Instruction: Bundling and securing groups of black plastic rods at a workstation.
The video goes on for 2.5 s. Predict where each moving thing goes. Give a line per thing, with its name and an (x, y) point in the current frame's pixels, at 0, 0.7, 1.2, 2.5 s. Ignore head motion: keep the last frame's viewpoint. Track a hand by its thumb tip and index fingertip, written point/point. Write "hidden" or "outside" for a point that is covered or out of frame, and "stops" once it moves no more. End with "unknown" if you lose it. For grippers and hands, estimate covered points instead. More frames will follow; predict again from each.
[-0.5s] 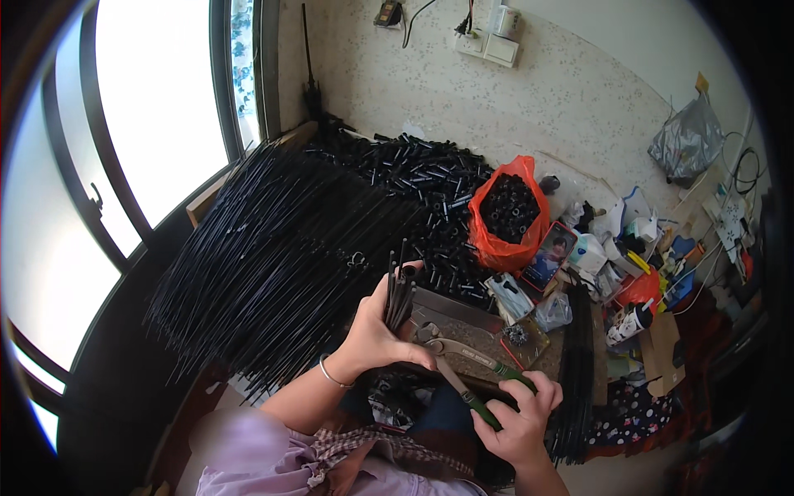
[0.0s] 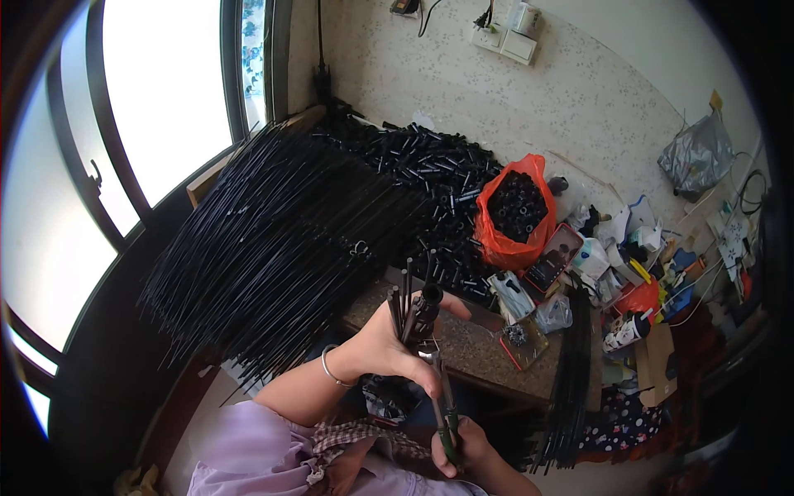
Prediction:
bundle of black rods: (416, 310) (420, 298) (417, 289) (409, 303)
green-handled pliers: (443, 402) (463, 363) (451, 377) (526, 338)
left hand: (438, 399)/(460, 306) (442, 373)/(445, 310) (446, 363)/(445, 308) (432, 333)/(431, 322)
right hand: (467, 425)/(445, 444) (467, 397)/(477, 375) (453, 407)/(460, 387) (450, 361)/(460, 352)

